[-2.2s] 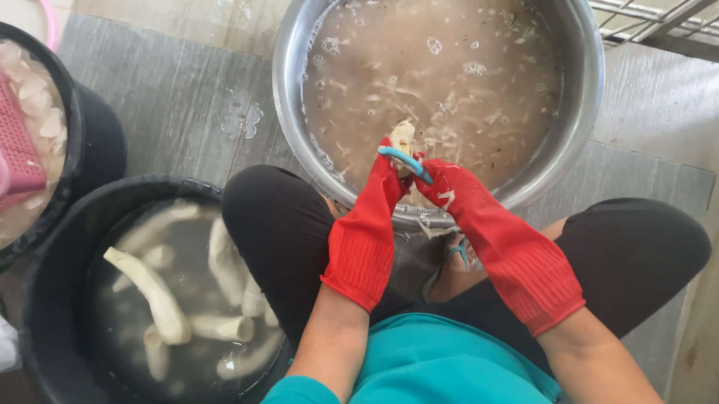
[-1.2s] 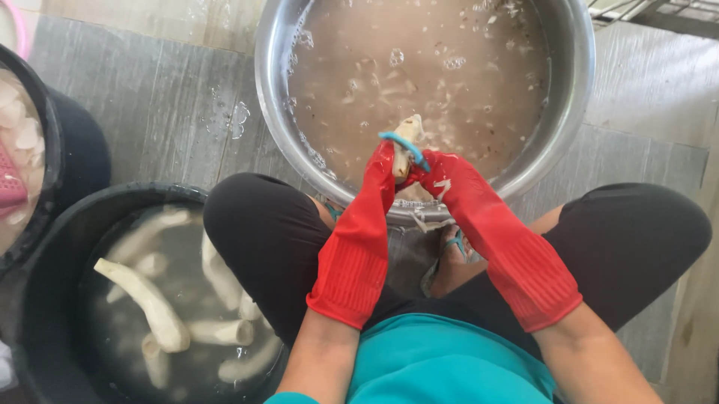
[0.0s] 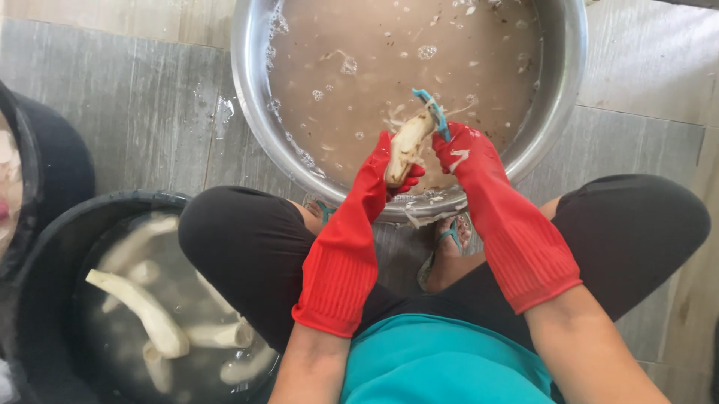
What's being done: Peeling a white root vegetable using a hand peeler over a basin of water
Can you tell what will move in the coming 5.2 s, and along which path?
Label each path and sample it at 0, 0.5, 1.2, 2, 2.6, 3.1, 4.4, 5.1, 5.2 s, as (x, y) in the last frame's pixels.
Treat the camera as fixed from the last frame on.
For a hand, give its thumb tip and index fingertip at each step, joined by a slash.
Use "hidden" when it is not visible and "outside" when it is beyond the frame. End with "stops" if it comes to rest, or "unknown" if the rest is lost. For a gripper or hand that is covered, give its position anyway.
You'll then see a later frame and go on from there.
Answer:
blue hand peeler: (438, 116) (413, 140) (414, 143) (432, 122) (422, 136) (412, 158) (442, 129) (445, 118) (444, 121)
left hand: (403, 138)/(420, 156) (379, 145)/(412, 156) (378, 139)/(413, 160) (407, 140)/(396, 129) (413, 144)/(397, 132) (421, 157)/(397, 148) (422, 165)/(406, 144) (424, 155)/(406, 139) (424, 155)/(407, 140)
right hand: (437, 134)/(436, 147) (412, 166)/(418, 168) (455, 167)/(445, 163) (438, 145)/(445, 150) (431, 156)/(437, 164) (435, 146)/(442, 152) (439, 154)/(443, 163) (444, 146)/(446, 155) (442, 150)/(446, 156)

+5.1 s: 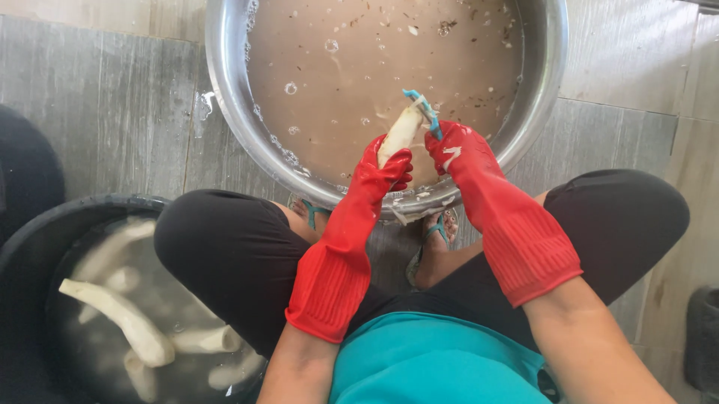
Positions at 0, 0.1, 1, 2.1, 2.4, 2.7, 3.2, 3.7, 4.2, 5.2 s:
white root vegetable: (399, 136) (398, 138) (401, 149) (394, 150) (403, 149) (410, 156) (396, 147) (404, 149) (392, 154) (398, 156)
blue hand peeler: (429, 114) (428, 117) (423, 127) (400, 152) (446, 109) (444, 117) (417, 127) (432, 125) (410, 139) (422, 133)
left hand: (408, 152)/(390, 136) (409, 152)/(391, 137) (407, 169)/(391, 148) (402, 168)/(388, 156) (398, 179)/(388, 152) (417, 180)/(403, 150) (393, 172)/(386, 163) (397, 165)/(390, 169) (406, 165)/(392, 166) (396, 166)/(379, 163)
right hand: (428, 143)/(431, 151) (427, 147)/(431, 153) (428, 160)/(431, 159) (412, 172)/(417, 181) (426, 130)/(424, 150) (418, 117)/(408, 119) (417, 153)/(428, 165) (432, 145)/(436, 162) (426, 166)/(429, 167) (434, 149)/(437, 156)

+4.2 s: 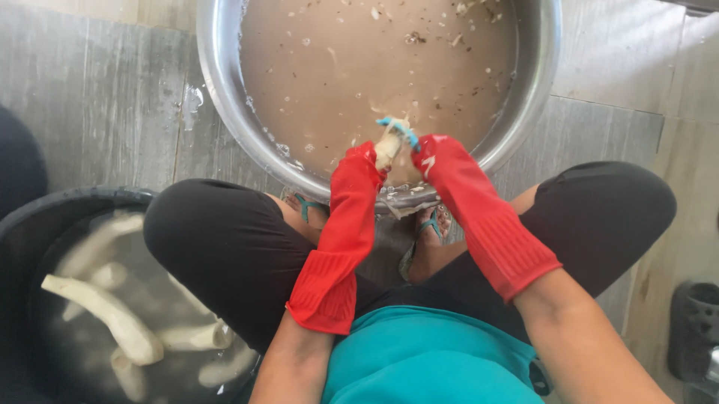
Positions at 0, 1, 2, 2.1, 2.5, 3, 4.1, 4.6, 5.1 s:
white root vegetable: (389, 146) (395, 148) (399, 149) (399, 147) (398, 134) (384, 135) (388, 139) (390, 145) (386, 147)
blue hand peeler: (406, 132) (418, 126) (434, 121) (442, 109) (433, 100) (400, 136) (387, 145) (420, 121) (407, 132)
left hand: (403, 157)/(388, 158) (392, 157)/(375, 155) (396, 190)/(378, 164) (394, 192)/(376, 163) (393, 165)/(388, 152) (380, 155)/(376, 164) (391, 170)/(376, 161) (389, 168)/(372, 157) (389, 171)/(377, 170)
right hand: (421, 160)/(424, 160) (430, 143)/(433, 149) (431, 143)/(434, 148) (420, 125)/(422, 132) (404, 102)/(400, 99) (415, 156)/(421, 160) (412, 160)/(412, 170) (427, 149)/(430, 154) (420, 154)/(420, 159)

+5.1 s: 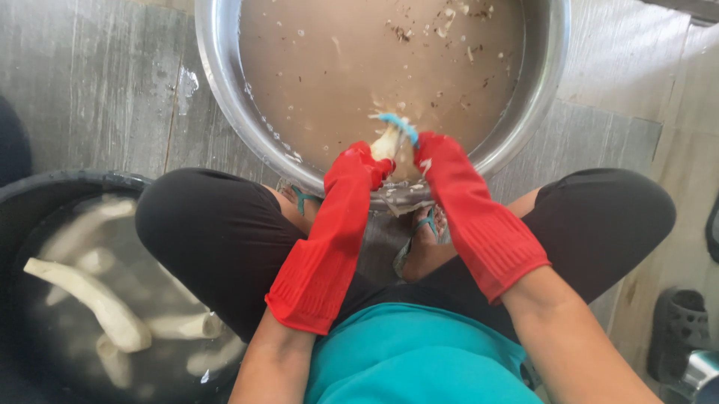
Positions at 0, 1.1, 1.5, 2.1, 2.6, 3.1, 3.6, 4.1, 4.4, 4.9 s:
white root vegetable: (385, 144) (388, 139) (391, 139) (393, 139) (398, 139) (402, 132) (394, 134) stops
blue hand peeler: (406, 128) (411, 124) (417, 121) (414, 122) (396, 139) (445, 102) (421, 110) (399, 127) (417, 113) (438, 107)
left hand: (387, 168)/(375, 167) (390, 161)/(381, 165) (392, 159)/(382, 168) (393, 159)/(374, 140) (383, 171)/(370, 165) (399, 162)/(381, 122) (391, 164)/(379, 152) (397, 146)/(383, 137) (391, 163)/(368, 150) (396, 161)/(374, 144)
right hand: (418, 151)/(418, 156) (414, 145)/(424, 146) (413, 142)/(420, 149) (421, 151)/(424, 154) (426, 167)/(428, 162) (420, 98)/(410, 101) (431, 130)/(437, 132) (413, 142)/(421, 151) (429, 132)/(433, 139) (435, 131)/(439, 141)

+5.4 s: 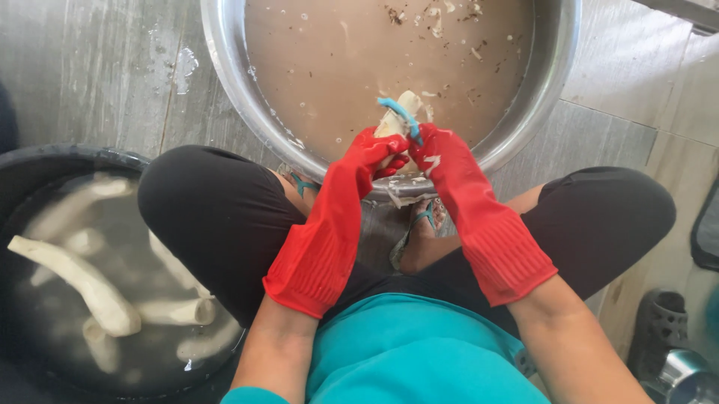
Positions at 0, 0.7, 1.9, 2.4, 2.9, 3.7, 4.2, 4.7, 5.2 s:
white root vegetable: (394, 121) (402, 120) (411, 119) (404, 123) (404, 122) (438, 110) (379, 95) (365, 130) (392, 111)
blue hand peeler: (408, 119) (421, 108) (440, 96) (428, 106) (420, 115) (492, 90) (416, 115) (442, 122) (404, 119)
left hand: (410, 142)/(398, 133) (416, 144)/(403, 137) (413, 144)/(393, 133) (401, 145)/(386, 133) (390, 140)/(389, 136) (428, 137)/(425, 96) (391, 102)/(392, 105) (375, 125)/(360, 129) (407, 124)/(404, 128)
right hand: (436, 127)/(442, 131) (436, 134)/(443, 134) (441, 131)/(438, 144) (447, 127)/(448, 134) (428, 135)/(434, 140) (452, 92)/(457, 91) (398, 132)/(409, 119) (428, 124)/(436, 119) (402, 134)/(412, 143)

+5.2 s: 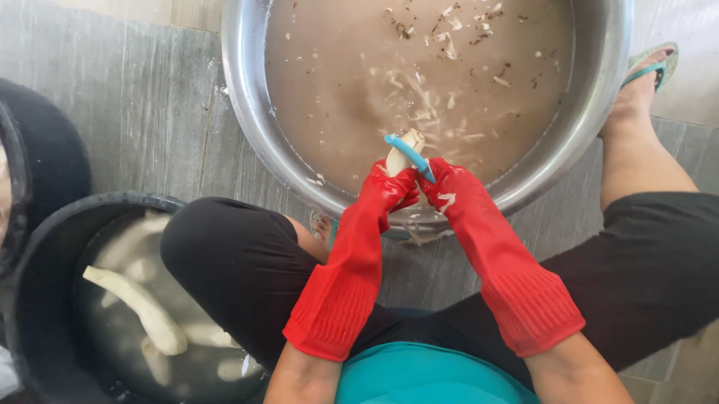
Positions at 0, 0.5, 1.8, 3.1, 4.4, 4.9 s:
white root vegetable: (401, 155) (401, 168) (404, 175) (411, 167) (410, 158) (413, 166)
blue hand peeler: (417, 158) (417, 161) (413, 168) (438, 154) (427, 158) (450, 151)
left hand: (416, 169)/(416, 170) (412, 185)/(399, 179) (417, 197)/(411, 190) (428, 187)/(409, 172) (410, 192)/(395, 166) (403, 176)/(396, 172)
right hand: (414, 175)/(427, 181) (419, 177)/(428, 181) (419, 188)/(428, 185) (442, 180)/(444, 185) (432, 195)/(433, 197) (439, 178)/(439, 193)

